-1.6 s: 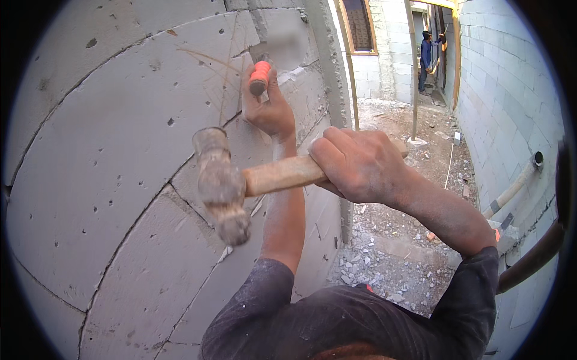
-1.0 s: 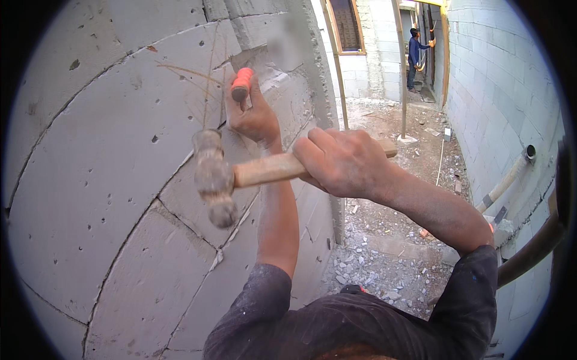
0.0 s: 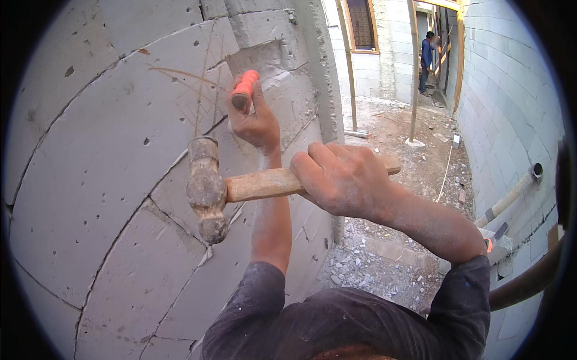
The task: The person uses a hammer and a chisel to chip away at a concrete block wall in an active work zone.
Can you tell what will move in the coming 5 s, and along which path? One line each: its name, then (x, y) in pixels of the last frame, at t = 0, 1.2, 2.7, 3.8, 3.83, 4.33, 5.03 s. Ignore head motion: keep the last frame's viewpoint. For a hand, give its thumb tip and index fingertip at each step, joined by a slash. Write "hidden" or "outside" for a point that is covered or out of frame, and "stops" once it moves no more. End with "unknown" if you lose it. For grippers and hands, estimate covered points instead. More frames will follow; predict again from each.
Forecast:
ball-peen hammer with wooden handle: (257, 185) (287, 148) (296, 155) (276, 94) (273, 94) (256, 151) (277, 91)
chisel with orange grip: (246, 85) (267, 66) (258, 72) (259, 60) (259, 60) (258, 61) (260, 55)
left hand: (255, 81)/(239, 80) (274, 64)/(261, 62) (267, 74)/(249, 71) (268, 66)/(253, 62) (266, 67)/(252, 62) (267, 61)/(253, 57) (266, 60)/(253, 58)
right hand: (307, 170)/(313, 165) (308, 125)/(324, 113) (323, 160)/(336, 143) (309, 114)/(322, 105) (309, 107)/(322, 99) (292, 129)/(306, 119) (305, 105)/(319, 96)

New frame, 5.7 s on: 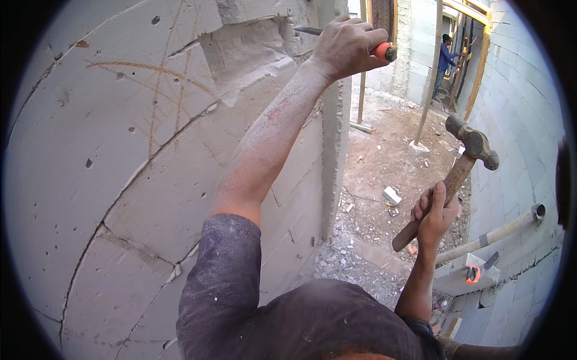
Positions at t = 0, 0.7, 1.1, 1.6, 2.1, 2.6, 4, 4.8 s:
ball-peen hammer with wooden handle: (458, 173) (454, 156) (430, 101) (404, 74) (432, 106) (435, 125) (443, 125) (447, 130)
chisel with orange grip: (353, 43) (335, 37) (334, 31) (336, 27) (336, 28) (324, 36) (334, 64) (333, 68)
left hand: (387, 54)/(377, 47) (358, 42)/(358, 42) (361, 32)/(356, 31) (367, 23)/(354, 28) (365, 31)/(357, 28) (356, 35)/(343, 39) (357, 66)/(360, 63) (354, 66)/(353, 68)
right hand: (441, 181)/(432, 192) (455, 165)/(429, 148) (423, 108)/(402, 112) (400, 83)/(384, 98) (427, 110)/(407, 119) (432, 132)/(406, 131) (436, 130)/(418, 137) (435, 136)/(415, 139)

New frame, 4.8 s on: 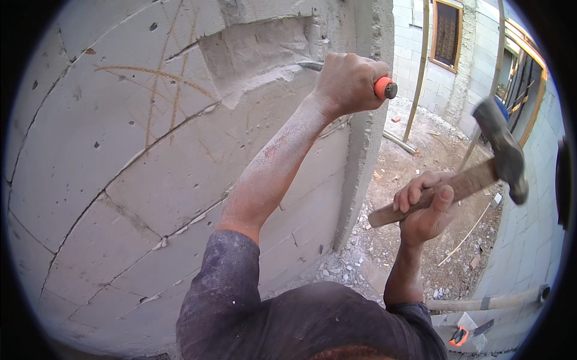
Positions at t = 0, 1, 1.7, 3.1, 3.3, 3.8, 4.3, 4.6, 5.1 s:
ball-peen hammer with wooden handle: (469, 182) (456, 192) (402, 218) (211, 104) (174, 151) (237, 102) (208, 96) (223, 96) (169, 162)
chisel with orange grip: (356, 79) (350, 65) (308, 40) hidden (249, 43) (262, 37) (246, 43) (252, 43) (256, 44)
left hand: (381, 81)/(379, 82) (385, 67)/(365, 73) (342, 22)/(321, 31) (263, 16)/(268, 25) (265, 19)/(270, 29) (282, 18)/(285, 29) (265, 23)/(269, 33) (265, 21)/(268, 31) (280, 23)/(278, 32)
right hand: (451, 186)/(428, 182) (437, 202)/(420, 205) (364, 241)/(368, 219) (218, 146)/(251, 146) (199, 166)/(221, 169) (251, 143)/(271, 145) (231, 138)/(255, 137) (243, 131)/(265, 134) (203, 186)/(222, 189)

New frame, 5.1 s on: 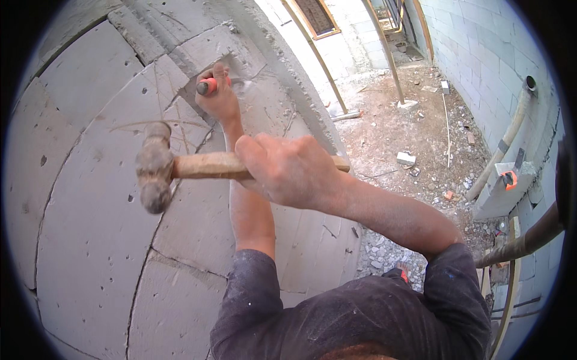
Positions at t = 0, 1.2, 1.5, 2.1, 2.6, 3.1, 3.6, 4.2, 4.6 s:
ball-peen hammer with wooden handle: (207, 166) (248, 142) (236, 172) (232, 133) (246, 109) (236, 153) (374, 125) (425, 246) (445, 268)
chisel with orange grip: (211, 85) (221, 100) (221, 96) (217, 94) (222, 89) (225, 91) (281, 77) (369, 260) (356, 274)
left hand: (219, 63)/(220, 71) (232, 78)/(231, 86) (229, 74)/(230, 83) (220, 72)/(224, 82) (225, 70)/(227, 79) (232, 69)/(229, 80) (303, 67)/(288, 71) (375, 265)/(364, 266) (366, 277)/(355, 283)
right hand: (242, 169)/(258, 157) (276, 148)/(289, 134) (271, 172)/(286, 152) (263, 145)/(280, 129) (271, 125)/(285, 114) (263, 157)/(279, 139) (365, 140)/(367, 147) (419, 239)/(420, 249) (437, 262)/(439, 266)

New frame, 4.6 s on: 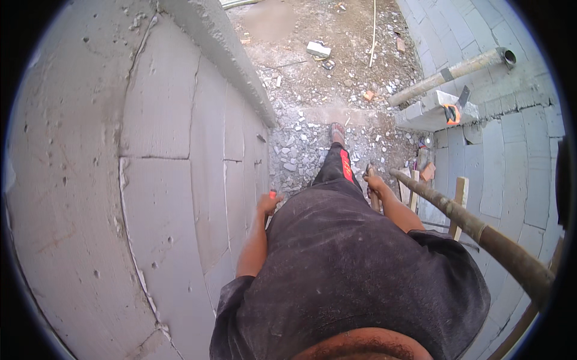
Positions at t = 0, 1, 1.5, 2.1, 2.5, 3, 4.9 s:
ball-peen hammer with wooden handle: (372, 184) hidden hidden (286, 29) (268, 0) outside outside
chisel with orange grip: (273, 195) (299, 142) (291, 135) outside hidden hidden hidden
left hand: (285, 198)/(274, 204) (305, 135)/(303, 142) (290, 126)/(290, 137) outside unknown
right hand: (362, 176)/(365, 180) (313, 68)/(318, 71) (310, 52)/(311, 53) (291, 32)/(296, 34) (276, 5)/(279, 6) outside outside

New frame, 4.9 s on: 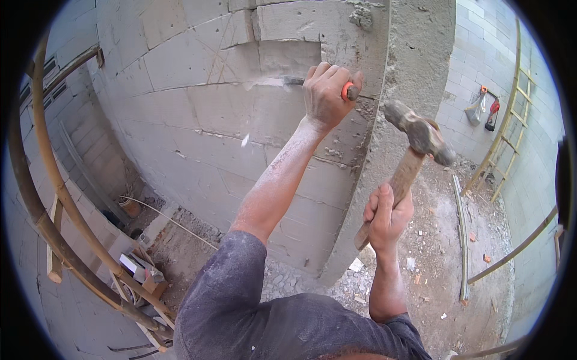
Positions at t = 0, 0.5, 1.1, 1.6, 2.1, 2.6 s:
ball-peen hammer with wooden handle: (404, 175) (433, 194) (428, 170) (417, 148) (438, 183) (420, 157)
chisel with orange grip: (328, 87) (350, 67) (354, 61) (341, 65) stops
left hand: (366, 78)/(351, 86) (386, 58)/(367, 68) (379, 52)/(367, 60) (367, 58)/(357, 60) (365, 58)/(358, 65) (364, 54)/(357, 60)
right hand: (387, 182)/(383, 185) (411, 200)/(403, 194) (403, 157)/(396, 159) (395, 154)/(388, 158) (408, 186)/(404, 176) (386, 147)/(378, 149)

